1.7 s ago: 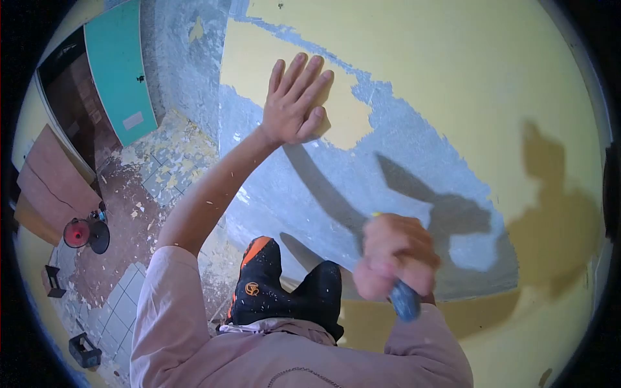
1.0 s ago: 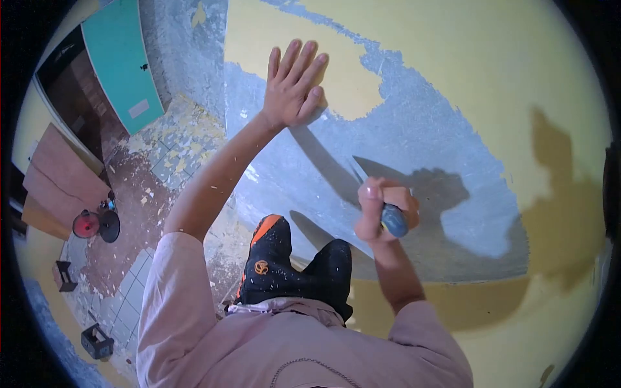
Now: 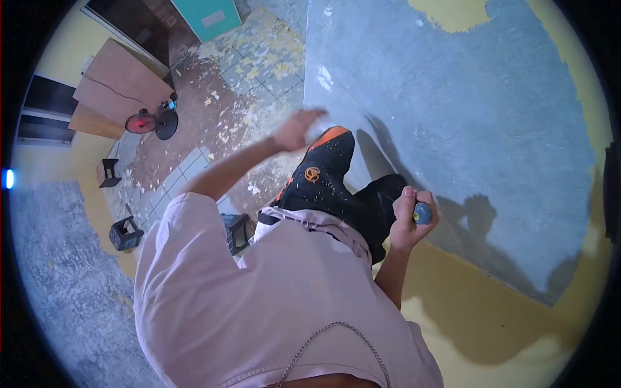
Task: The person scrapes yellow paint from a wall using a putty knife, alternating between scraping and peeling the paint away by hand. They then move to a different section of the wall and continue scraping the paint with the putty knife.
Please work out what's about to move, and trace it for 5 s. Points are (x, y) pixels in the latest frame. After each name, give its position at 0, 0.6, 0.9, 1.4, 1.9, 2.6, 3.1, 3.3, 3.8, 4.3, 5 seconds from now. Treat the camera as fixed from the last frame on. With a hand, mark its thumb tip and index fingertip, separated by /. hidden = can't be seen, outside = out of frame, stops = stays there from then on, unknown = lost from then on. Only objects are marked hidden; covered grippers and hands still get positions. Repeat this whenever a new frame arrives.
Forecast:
putty knife with gray and yellow handle: (417, 213) (430, 236) (420, 252) (431, 248) (431, 201) (396, 244) (387, 247) (374, 247) (382, 251) (384, 225) (404, 185)
left hand: (319, 135)/(324, 118) (328, 185)/(335, 171) (343, 184)/(346, 169) (297, 167)/(294, 164) (267, 221)/(264, 223) (269, 226)/(269, 222) (271, 169)/(272, 166) (315, 174)/(320, 167) (272, 160)/(268, 137) (377, 191)/(394, 204) (414, 147)/(414, 163)
right hand: (405, 190)/(407, 204) (440, 214)/(433, 230) (431, 231)/(424, 245) (442, 228)/(436, 243) (454, 177)/(449, 197) (422, 259)/(415, 244) (416, 249)/(407, 245) (401, 256)/(395, 245) (414, 246)/(403, 248) (403, 259)/(394, 249) (406, 206)/(404, 201)

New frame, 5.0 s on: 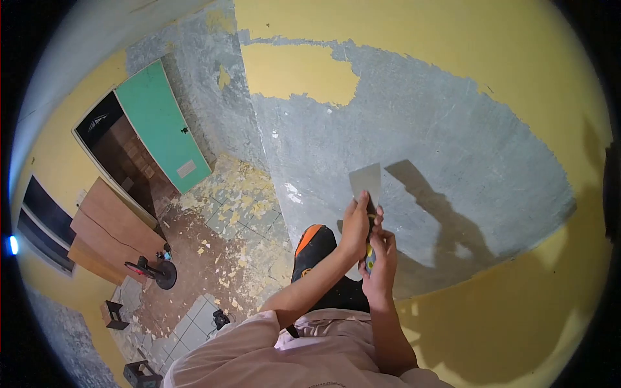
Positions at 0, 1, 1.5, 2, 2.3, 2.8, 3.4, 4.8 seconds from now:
putty knife with gray and yellow handle: (370, 223) (364, 244) (360, 250) (357, 233) (354, 154) (350, 171) (355, 224) (363, 61)
left hand: (362, 193)/(369, 205) (342, 212)/(360, 217) (337, 213)/(353, 212) (340, 197)/(352, 200) (343, 125)/(355, 138) (342, 135)/(356, 149) (345, 197)/(357, 198) (329, 101)/(323, 73)
right hand: (377, 235)/(376, 234) (380, 258)/(374, 261) (376, 264)/(364, 252) (371, 249)/(363, 230) (366, 167)/(362, 154) (355, 183)/(353, 169) (344, 262)/(362, 227) (363, 23)/(372, 51)

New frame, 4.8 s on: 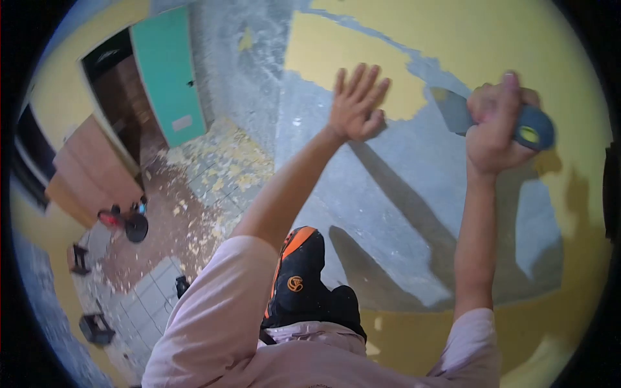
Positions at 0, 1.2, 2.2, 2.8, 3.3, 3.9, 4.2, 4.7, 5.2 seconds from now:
putty knife with gray and yellow handle: (488, 119) (484, 134) (412, 323) (403, 346) (402, 349) (441, 340) (470, 323) (494, 313) (491, 325)
right hand: (512, 82)/(501, 114) (483, 103)/(485, 120) (409, 316)/(414, 317) (406, 352)/(403, 348) (397, 358)/(407, 351) (432, 347)/(439, 341) (462, 328)/(465, 325) (496, 314)/(492, 311) (491, 327)/(490, 323)

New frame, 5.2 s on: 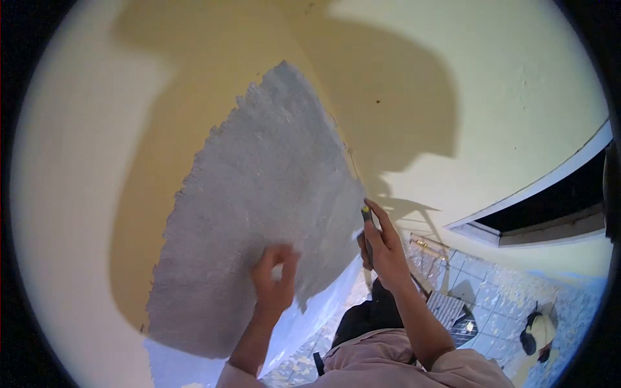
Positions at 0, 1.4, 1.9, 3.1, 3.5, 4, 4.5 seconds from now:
putty knife with gray and yellow handle: (366, 210) (320, 126) (311, 104) (309, 101) (324, 176) (337, 164) (339, 145)
left hand: (293, 256)/(289, 249) (319, 115)/(315, 122) (314, 107)/(319, 113) (304, 84)/(312, 81) (312, 155)/(323, 162) (332, 153)/(330, 164) (335, 134)/(333, 142)
right hand: (367, 222)/(363, 204) (330, 145)/(327, 134) (320, 123)/(314, 114) (322, 104)/(314, 95) (334, 193)/(331, 180) (344, 180)/(343, 170) (344, 168)/(347, 157)

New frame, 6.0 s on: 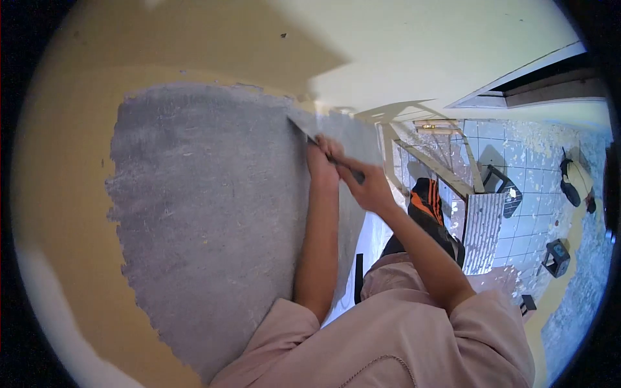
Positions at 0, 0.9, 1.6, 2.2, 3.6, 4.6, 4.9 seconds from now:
putty knife with gray and yellow handle: (323, 148) (327, 133) (326, 144) (332, 156) (343, 146) (351, 193) (372, 271)
left hand: (312, 129)/(320, 142) (314, 119)/(324, 126) (317, 127)/(323, 138) (323, 139)/(326, 148) (330, 133)/(339, 138) (354, 191)/(351, 193) (367, 265)/(375, 256)
right hand: (343, 170)/(338, 156) (337, 152)/(335, 137) (341, 156)/(337, 143) (346, 171)/(343, 158) (358, 159)/(351, 144) (462, 199)/(467, 195) (467, 194)/(467, 190)

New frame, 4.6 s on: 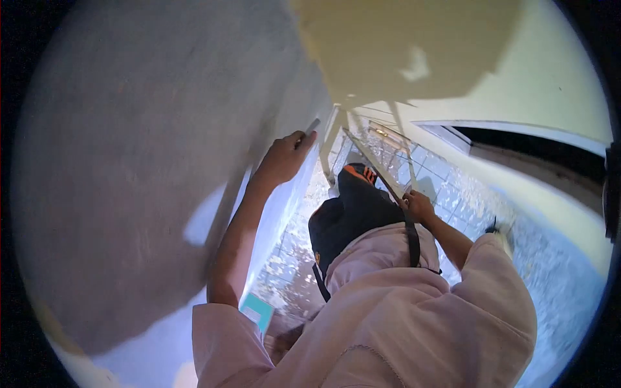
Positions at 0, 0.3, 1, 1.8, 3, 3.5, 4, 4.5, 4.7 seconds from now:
putty knife with gray and yellow handle: (304, 136) (286, 235) (315, 303) (312, 313) outside outside outside outside outside
left hand: (311, 134)/(302, 138) (285, 225)/(294, 219) (295, 320)/(293, 294) (291, 303)/(293, 287) outside outside unknown
right hand: (401, 201)/(405, 201) (406, 200)/(407, 197) (403, 198)/(408, 194) (343, 319)/(316, 340) outside outside outside outside outside

